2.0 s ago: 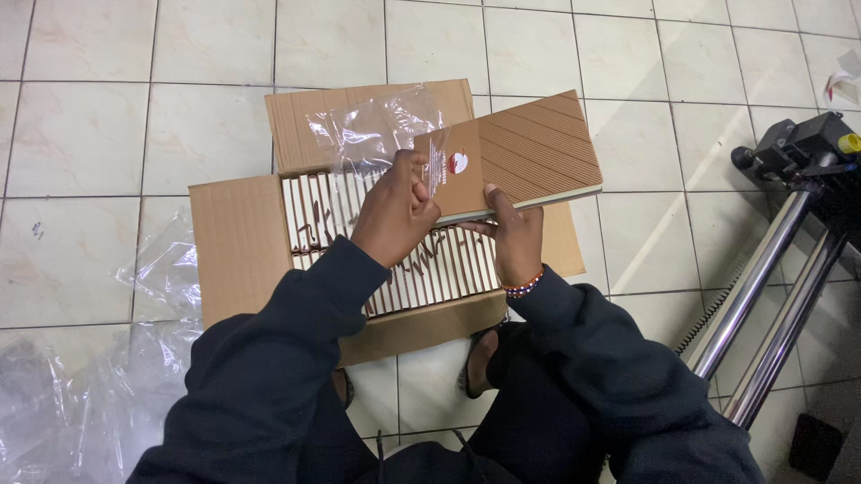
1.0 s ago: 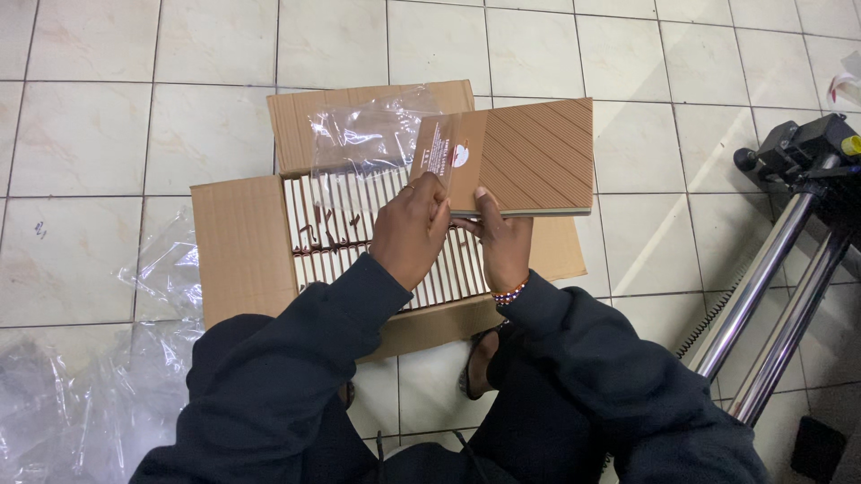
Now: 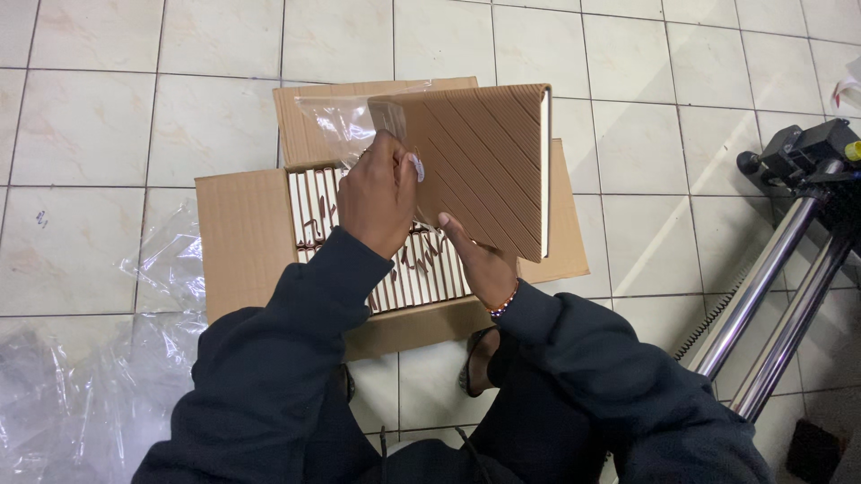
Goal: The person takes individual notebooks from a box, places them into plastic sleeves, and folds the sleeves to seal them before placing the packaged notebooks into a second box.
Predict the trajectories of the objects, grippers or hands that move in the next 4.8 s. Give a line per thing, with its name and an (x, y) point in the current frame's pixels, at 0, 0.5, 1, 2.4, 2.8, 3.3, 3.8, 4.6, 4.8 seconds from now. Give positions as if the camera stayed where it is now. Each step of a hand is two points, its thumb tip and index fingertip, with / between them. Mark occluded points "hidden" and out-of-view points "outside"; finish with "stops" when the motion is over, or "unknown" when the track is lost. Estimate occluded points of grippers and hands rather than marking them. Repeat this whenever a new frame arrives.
brown notebook: (468, 164) (430, 174) (418, 203) (429, 181) (420, 186) (418, 184) (418, 182) (430, 222) (444, 227)
clear plastic sleeve: (361, 134) (365, 137) (358, 129) (376, 123) (372, 124) (379, 134) (402, 161) (430, 222) (444, 227)
left hand: (405, 159)/(401, 161) (394, 156)/(391, 160) (399, 166)/(399, 157) (394, 175)/(401, 166) (400, 170)/(405, 157) (419, 184)/(424, 175) (439, 211)/(447, 193) (455, 196)/(441, 153) (437, 193)/(450, 165)
right hand: (448, 251)/(449, 224) (451, 215)/(462, 204) (440, 228)/(439, 217) (453, 205)/(454, 200) (445, 215)/(444, 206) (444, 219)/(443, 210) (444, 215)/(443, 208) (459, 191)/(459, 187) (464, 190)/(462, 181)

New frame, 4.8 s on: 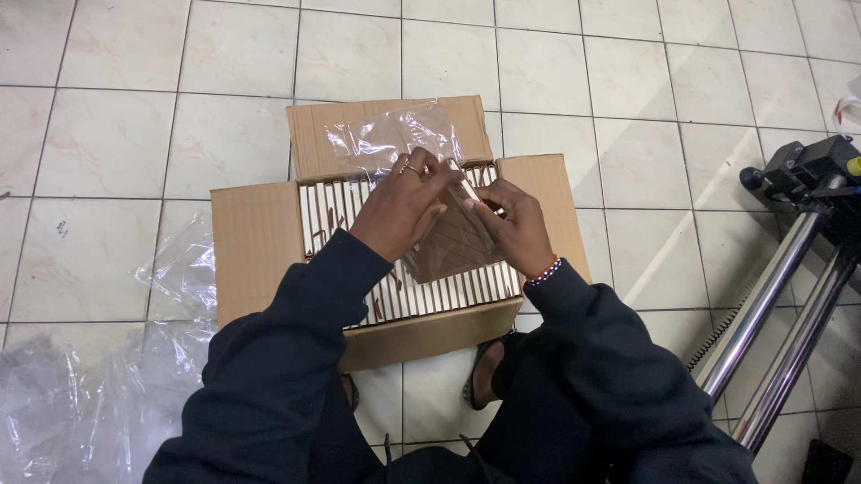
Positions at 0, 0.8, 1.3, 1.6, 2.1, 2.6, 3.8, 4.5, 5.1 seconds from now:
brown notebook: (449, 235) (455, 210) (444, 234) (471, 192) (460, 241) stops
clear plastic sleeve: (449, 235) (453, 214) (444, 234) (470, 195) (461, 243) stops
left hand: (443, 203)/(456, 176) (440, 181)/(429, 186) (441, 178)/(429, 180) (450, 171)/(442, 171) (452, 306)/(452, 299) (454, 303)/(446, 300) (433, 291)/(431, 283) (441, 292)/(437, 276) (441, 299)/(433, 285)
right hand: (469, 201)/(468, 192) (469, 217)/(470, 199) (471, 207)/(474, 206) (493, 170)/(491, 178) (490, 293)/(490, 292) (487, 293)/(487, 293) (501, 269)/(503, 267) (496, 282)/(503, 270) (504, 285)/(509, 290)

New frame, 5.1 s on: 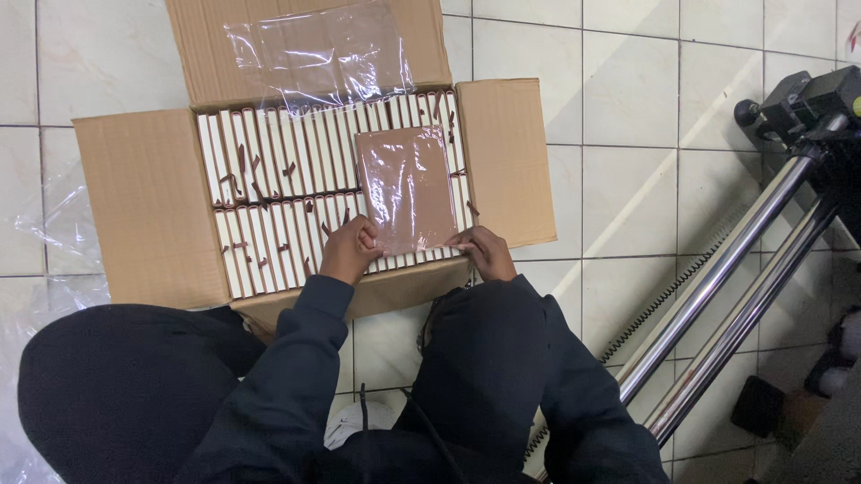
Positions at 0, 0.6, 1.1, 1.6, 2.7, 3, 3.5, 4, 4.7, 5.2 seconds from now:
brown notebook: (406, 191) (408, 190) (410, 181) (410, 184) (397, 176) (399, 144) (356, 128) (342, 91) (411, 96) (474, 134)
clear plastic sleeve: (406, 192) (408, 192) (410, 183) (410, 184) (397, 176) (399, 144) (356, 128) (342, 91) (411, 96) (474, 134)
left hand: (384, 254)/(375, 238) (384, 252)/(378, 247) (380, 236)/(373, 239) (363, 238)/(365, 227) (400, 217)/(373, 200) (360, 147)/(357, 136) (348, 140)/(349, 122) (332, 110)/(325, 92) (350, 151)/(316, 118) (368, 176)/(335, 145)
right hand: (454, 242)/(459, 247) (441, 243)/(448, 240) (444, 227)/(452, 228) (458, 227)/(458, 227) (418, 250)/(417, 203) (443, 181)/(450, 159) (460, 81)/(452, 78) (428, 144)/(426, 129) (445, 160)/(448, 119) (503, 169)/(497, 151)

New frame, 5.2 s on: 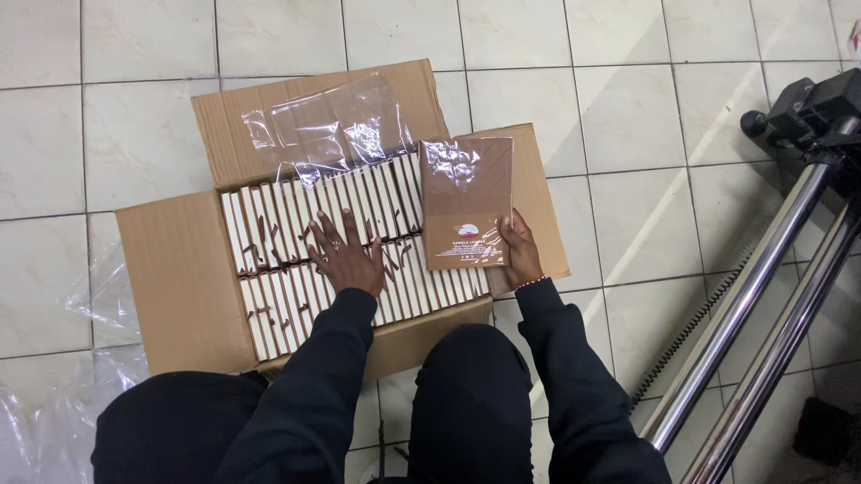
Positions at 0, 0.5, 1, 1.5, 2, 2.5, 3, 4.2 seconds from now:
brown notebook: (467, 202) (661, 255) (596, 283) (558, 271) stops
clear plastic sleeve: (467, 202) (661, 255) (596, 283) (558, 271) stops
left hand: (378, 236)/(346, 211) (369, 220)/(341, 199) (431, 272)/(433, 244) (433, 270)/(433, 243) (432, 273)/(412, 242) (317, 230)/(292, 215) (250, 236)/(237, 231) (241, 200)/(235, 200)
right hand: (505, 217)/(499, 199) (648, 288)/(646, 288) (589, 287)/(594, 289) (603, 280)/(608, 276) (453, 253)/(457, 230) (416, 201)/(418, 192) (372, 217)/(369, 209) (383, 235)/(374, 221)

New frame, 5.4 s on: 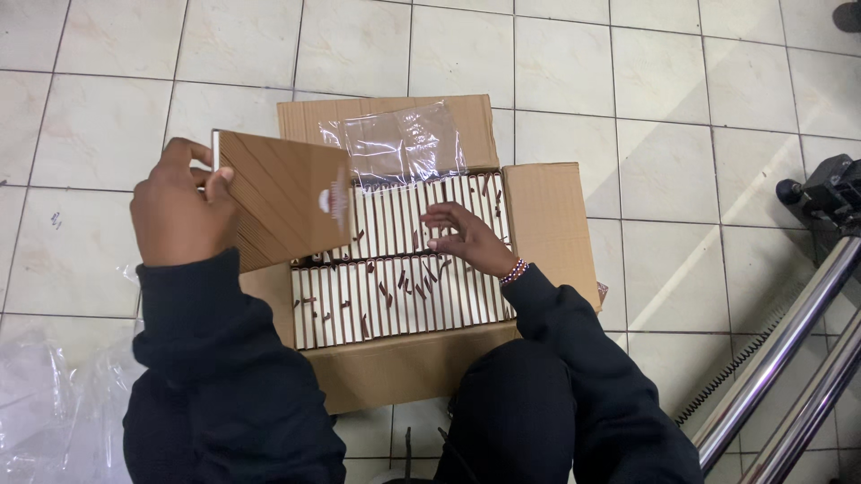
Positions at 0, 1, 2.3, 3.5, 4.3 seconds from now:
brown notebook: (280, 199) (557, 221) (446, 298) (456, 259) (468, 256)
clear plastic sleeve: (396, 145) (396, 145) (447, 171) (455, 159) (456, 152)
left hand: (218, 177)/(208, 168) (454, 198)/(463, 198) (405, 232)/(425, 211) (407, 229)/(399, 218) (414, 218)/(409, 200)
right hand: (431, 247)/(427, 212) (553, 248)/(577, 219) (450, 269)/(440, 260) (476, 258)/(473, 249) (492, 256)/(486, 250)

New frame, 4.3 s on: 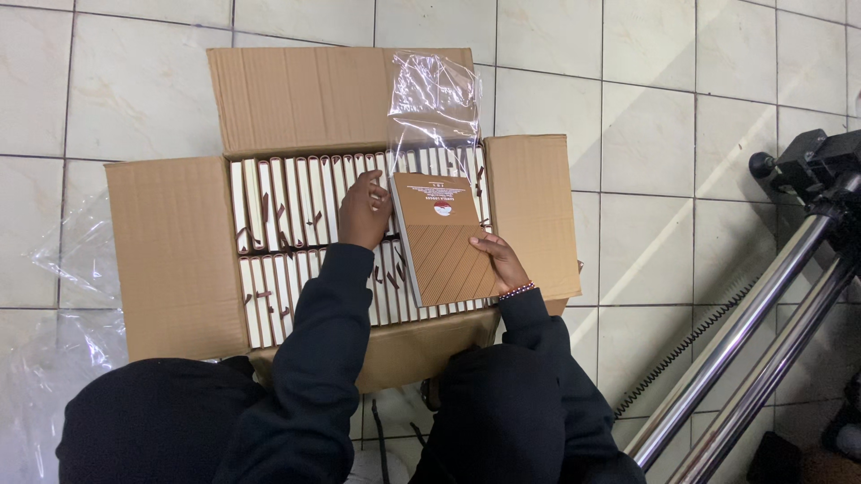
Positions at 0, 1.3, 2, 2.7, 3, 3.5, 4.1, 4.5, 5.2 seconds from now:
brown notebook: (445, 238) (442, 251) (444, 257) (460, 239) (461, 235) (460, 235) (464, 232) (466, 232) (460, 221)
clear plastic sleeve: (433, 118) (397, 138) (404, 134) (379, 130) (381, 130) (379, 130) (377, 122) (384, 110) (395, 113)
left hand: (386, 197)/(379, 175) (378, 224)/(377, 215) (401, 199)/(408, 185) (431, 179)/(424, 182) (421, 188)/(425, 183) (419, 185)/(422, 182) (410, 188)/(418, 177) (396, 183)/(402, 174) (414, 187)/(412, 180)
right hand: (472, 238)/(465, 231) (469, 248)/(471, 226) (474, 293)/(484, 254) (478, 278)/(484, 270) (478, 268)/(489, 261) (476, 270)/(490, 272) (469, 255)/(498, 268) (470, 260)/(488, 260) (476, 259)/(497, 271)

